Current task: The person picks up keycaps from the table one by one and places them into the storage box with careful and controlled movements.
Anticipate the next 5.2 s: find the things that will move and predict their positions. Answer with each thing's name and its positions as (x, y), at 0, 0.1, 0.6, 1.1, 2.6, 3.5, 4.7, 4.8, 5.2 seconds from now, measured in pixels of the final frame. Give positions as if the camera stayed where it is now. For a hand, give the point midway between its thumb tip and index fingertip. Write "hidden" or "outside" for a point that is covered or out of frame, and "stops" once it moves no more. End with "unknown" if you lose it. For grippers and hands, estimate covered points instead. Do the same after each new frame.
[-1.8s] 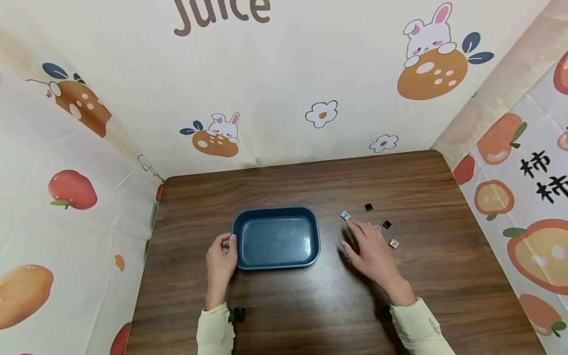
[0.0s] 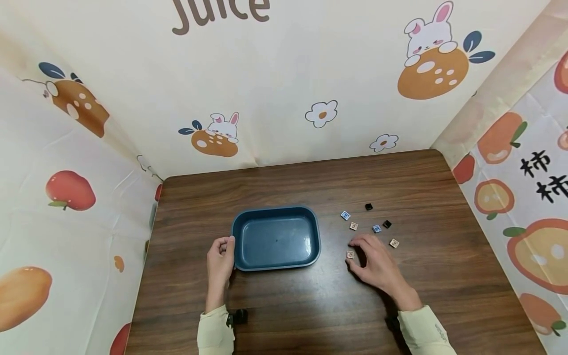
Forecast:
beige keycap: (350, 255) (350, 255) (351, 255) (350, 254) (350, 253) (343, 238) (317, 227) (316, 227) (308, 230)
right hand: (352, 254) (352, 254) (353, 258) (354, 258) (353, 258) (346, 242) (319, 230) (317, 230) (310, 233)

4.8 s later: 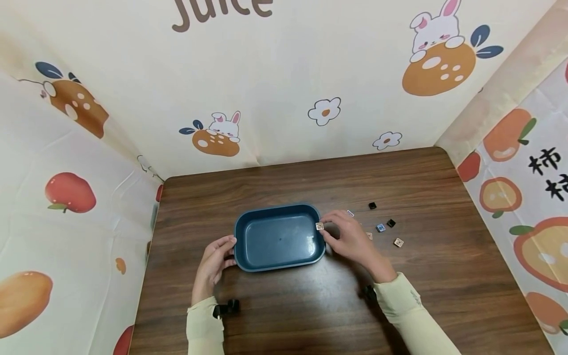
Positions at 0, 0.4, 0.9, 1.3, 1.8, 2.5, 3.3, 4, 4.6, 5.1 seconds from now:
beige keycap: (319, 227) (312, 229) (307, 232) (302, 233) (297, 236) (304, 231) stops
right hand: (321, 230) (314, 232) (308, 236) (303, 237) (297, 239) (312, 229) (358, 231) stops

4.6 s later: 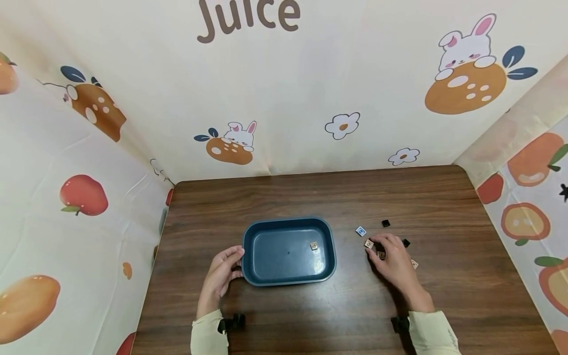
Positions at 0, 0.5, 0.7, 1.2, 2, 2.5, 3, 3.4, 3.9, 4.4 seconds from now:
beige keycap: (369, 244) (369, 243) (368, 244) (368, 244) (361, 238) (350, 235) (336, 235) (328, 234) (321, 236) (311, 240)
right hand: (372, 246) (372, 247) (372, 247) (372, 247) (364, 242) (352, 239) (336, 239) (328, 238) (321, 241) (311, 245)

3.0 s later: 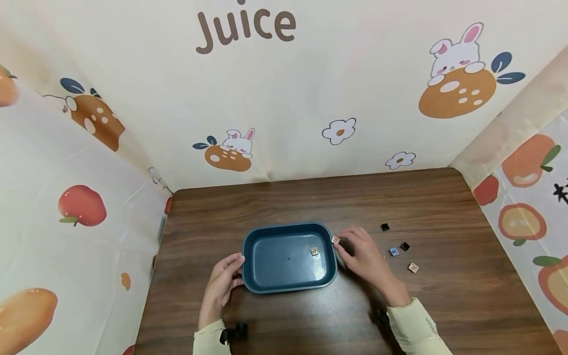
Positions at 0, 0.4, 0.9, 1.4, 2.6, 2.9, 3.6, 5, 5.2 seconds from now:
beige keycap: (335, 240) (327, 239) (321, 241) (311, 245) (299, 252) (297, 256) stops
right hand: (336, 243) (328, 243) (321, 246) (311, 250) (299, 257) (298, 259) (331, 243) (380, 264) (383, 263)

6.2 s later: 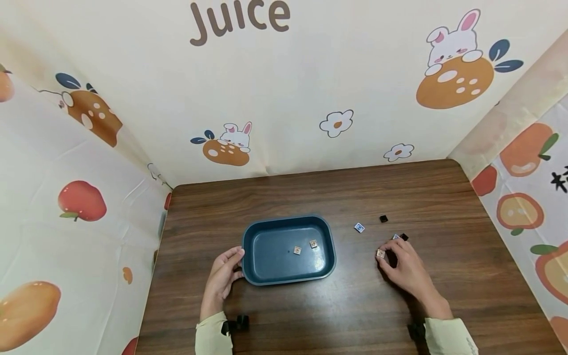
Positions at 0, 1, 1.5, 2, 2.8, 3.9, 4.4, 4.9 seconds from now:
beige keycap: (381, 253) (373, 244) (361, 238) (340, 238) (318, 241) (307, 249) (303, 252) (311, 268)
right hand: (382, 257) (375, 248) (363, 242) (341, 241) (317, 245) (306, 254) (301, 255) (309, 245)

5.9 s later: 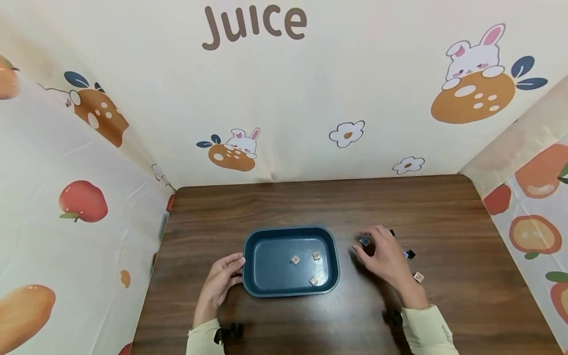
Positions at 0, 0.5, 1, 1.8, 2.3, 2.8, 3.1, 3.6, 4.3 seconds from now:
blue and white keycap: (365, 241) (364, 241) (363, 243) (363, 244) (363, 244) (361, 245) (361, 245) (358, 242) (340, 241)
right hand: (360, 242) (365, 245) (365, 246) (366, 247) (366, 249) (365, 249) (363, 248) (360, 246) (342, 246)

